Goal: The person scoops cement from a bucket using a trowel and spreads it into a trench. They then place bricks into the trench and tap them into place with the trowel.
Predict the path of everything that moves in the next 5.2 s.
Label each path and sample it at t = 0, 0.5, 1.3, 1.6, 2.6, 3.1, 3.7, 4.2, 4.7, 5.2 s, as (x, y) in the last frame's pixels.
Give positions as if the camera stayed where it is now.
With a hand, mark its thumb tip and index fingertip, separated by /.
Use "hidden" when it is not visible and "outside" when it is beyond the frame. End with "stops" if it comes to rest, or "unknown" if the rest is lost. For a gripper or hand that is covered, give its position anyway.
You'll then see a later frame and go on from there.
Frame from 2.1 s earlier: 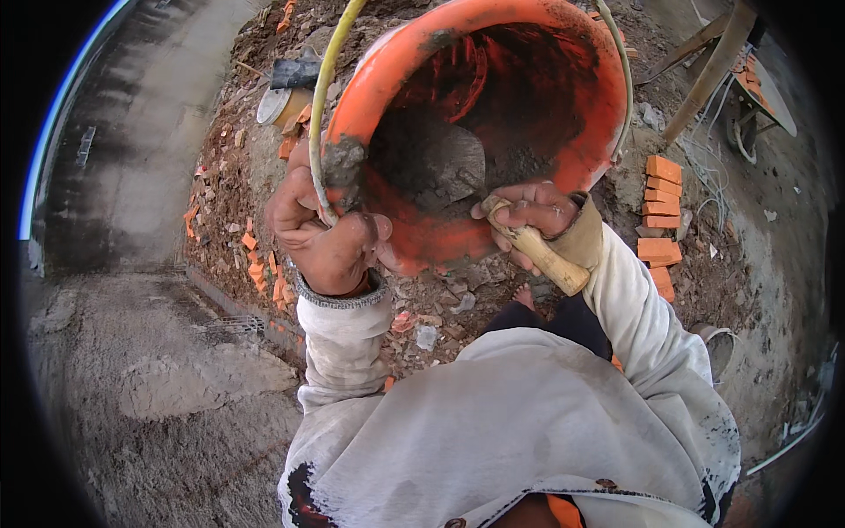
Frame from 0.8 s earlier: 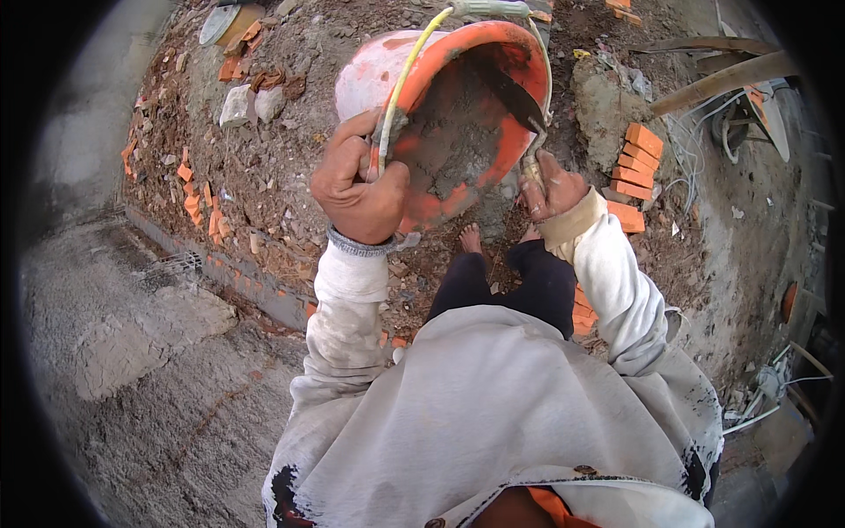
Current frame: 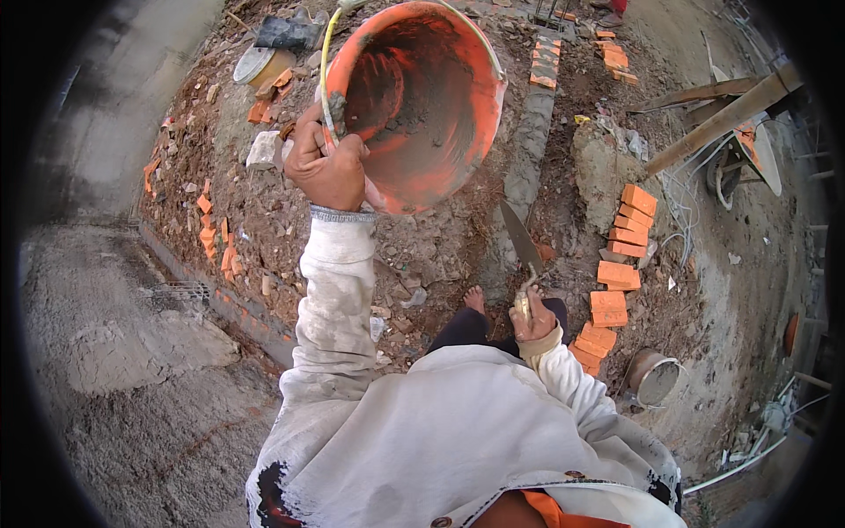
orange plastic bucket: (412, 106) (485, 151) (454, 165) (512, 231) (654, 349) (609, 348) (614, 342) (597, 347) (598, 344) (688, 317)
steel trowel with wooden handle: (526, 255) (455, 208) (573, 265) (604, 307) (694, 395) (642, 406) (640, 401) (621, 404) (616, 403) (696, 376)
left hand: (351, 144)/(345, 127) (430, 194)/(413, 195) (401, 172)/(401, 143) (488, 207)/(490, 186) unknown
right hand: (516, 311)/(529, 285) (460, 251)/(460, 215) (550, 314)/(561, 301) (580, 322)/(584, 319) (681, 359)/(677, 362) (635, 374)/(626, 369) (636, 365)/(628, 363) (612, 367)/(602, 365) (611, 366)/(603, 367) (658, 310)/(657, 315)

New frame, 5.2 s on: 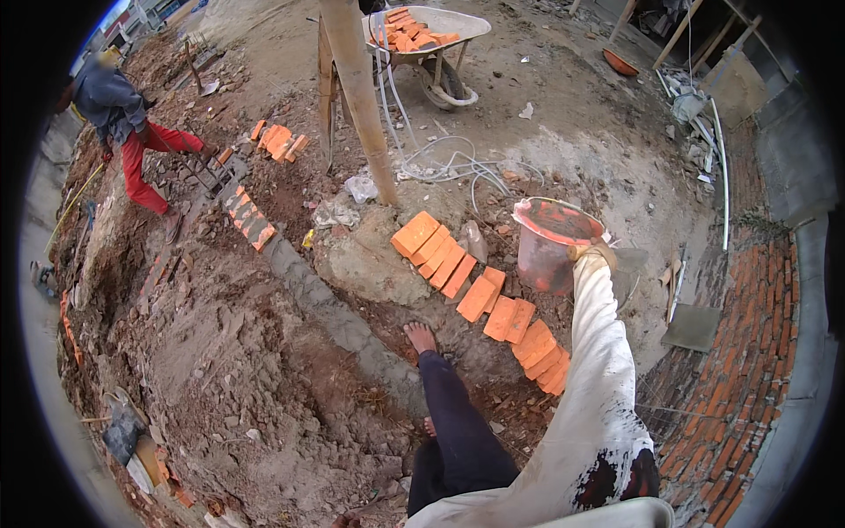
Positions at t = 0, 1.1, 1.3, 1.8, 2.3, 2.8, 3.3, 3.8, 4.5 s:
orange plastic bucket: (557, 242) (520, 204) stops
steel trowel with wooden handle: (626, 260) (459, 218) (419, 220) (422, 215) (417, 205) (310, 247) (302, 290) (311, 281) (283, 242)
orange clay brick: (415, 232) (415, 232) (415, 232) (415, 232) (407, 233) (322, 288) (255, 263) (267, 250) (268, 250)
left hand: (352, 515)/(352, 513) (345, 463)/(345, 459) (348, 472)/(349, 468) (378, 316)/(369, 311) (418, 247)/(406, 234) (327, 306)/(311, 294) (259, 277)/(247, 270) (265, 263)/(258, 247) (267, 263)/(262, 247)
right hand: (530, 282)/(535, 281) (453, 255)/(458, 246) (419, 248)/(424, 229) (425, 235)/(427, 211) (427, 225)/(426, 222) (307, 263)/(317, 260) (298, 311)/(306, 307) (299, 300)/(307, 299) (281, 270)/(289, 263)

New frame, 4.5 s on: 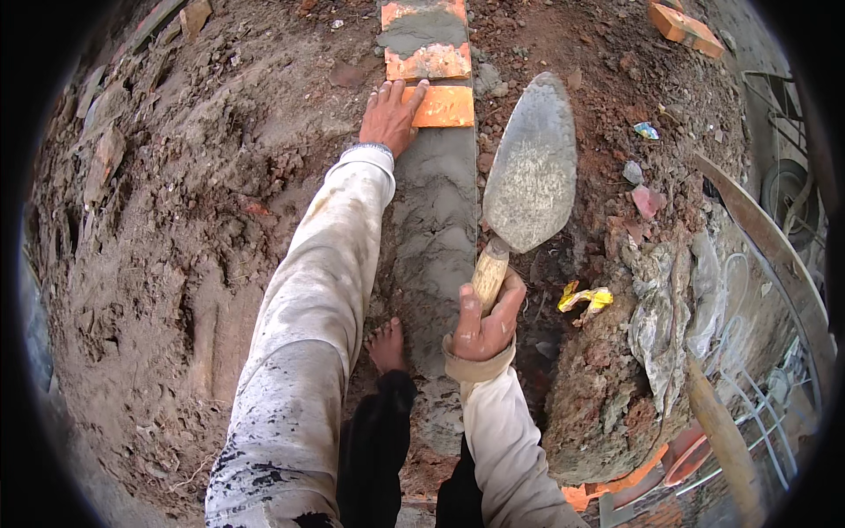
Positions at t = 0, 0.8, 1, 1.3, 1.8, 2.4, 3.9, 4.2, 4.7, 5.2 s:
steel trowel with wooden handle: (523, 198) (508, 98) (466, 94) (455, 107) (439, 109) (437, 111) outside outside outside (690, 20)
orange clay brick: (685, 30) (685, 30) (685, 30) (685, 30) (685, 30) (685, 30) (681, 31) (686, 34) (686, 35) (617, 32)
left hand: (408, 124)/(427, 85) (405, 125)/(424, 106) (409, 123)/(429, 105) (411, 124)/(427, 105) (398, 111)/(389, 106) (399, 113)/(390, 106) (428, 131)/(411, 111) (429, 129)/(413, 113) (433, 124)/(418, 104) (426, 126)/(412, 107)
right hand: (465, 285)/(491, 265) (461, 162)/(477, 168) (453, 161)/(474, 169) (449, 161)/(471, 171) (436, 166)/(458, 172) (432, 171)/(455, 181) (674, 23)/(687, 27) (678, 38)/(714, 57) (701, 42)/(716, 56) (656, 33)/(680, 45)

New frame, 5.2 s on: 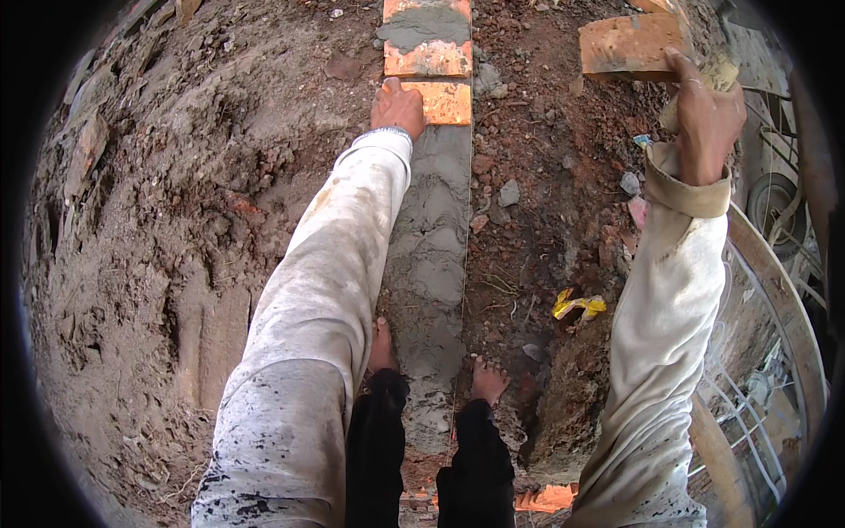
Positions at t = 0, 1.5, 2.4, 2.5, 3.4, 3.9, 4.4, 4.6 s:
steel trowel with wooden handle: (708, 46) (493, 177) (434, 166) (432, 162) (435, 148) (423, 170) (382, 437) (362, 445)
orange clay brick: (634, 48) (438, 153) stops
left hand: (425, 123)/(412, 103) (427, 166)/(406, 130) (390, 168)/(385, 142) (390, 165)/(385, 142) (398, 160)/(393, 161) (392, 159)/(382, 155) (379, 446)/(423, 456) (381, 494)/(395, 489)
right hand: (673, 54)/(693, 67) (461, 244)/(474, 240) (432, 239)/(451, 238) (432, 239)/(451, 235) (431, 221)/(453, 221) (429, 236)/(451, 237) (396, 487)/(409, 460) (358, 517)/(370, 489)

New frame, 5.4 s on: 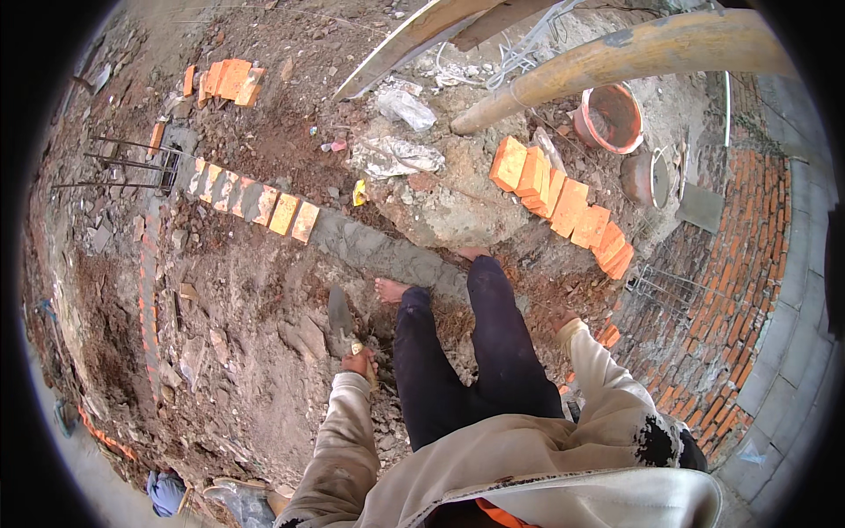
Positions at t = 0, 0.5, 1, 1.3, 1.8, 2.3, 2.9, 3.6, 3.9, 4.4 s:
steel trowel with wooden handle: (345, 326) (370, 338) (433, 414) (448, 407) (456, 375) (463, 309) (456, 308) (452, 308) (441, 315) (391, 267)
orange clay brick: (508, 162) (509, 161) (504, 158) (499, 163) (467, 241) (343, 255) (325, 239) (331, 241) (325, 246) (330, 252)
left hand: (369, 351)/(369, 354) (403, 365)/(400, 367) (473, 408)/(471, 406) (489, 402)/(487, 400) (499, 368)/(492, 366) (489, 325)/(478, 328) (472, 331)/(464, 333) (471, 331)/(463, 333) (465, 335)/(454, 336) (403, 293)/(398, 289)
right hand: (547, 314)/(551, 310) (503, 182)/(519, 142) (489, 142)/(501, 126) (489, 150)/(502, 127) (478, 212)/(458, 201) (359, 253)/(342, 236) (335, 226)/(312, 225) (340, 227)/(316, 224) (337, 232)/(312, 227) (401, 286)/(404, 279)

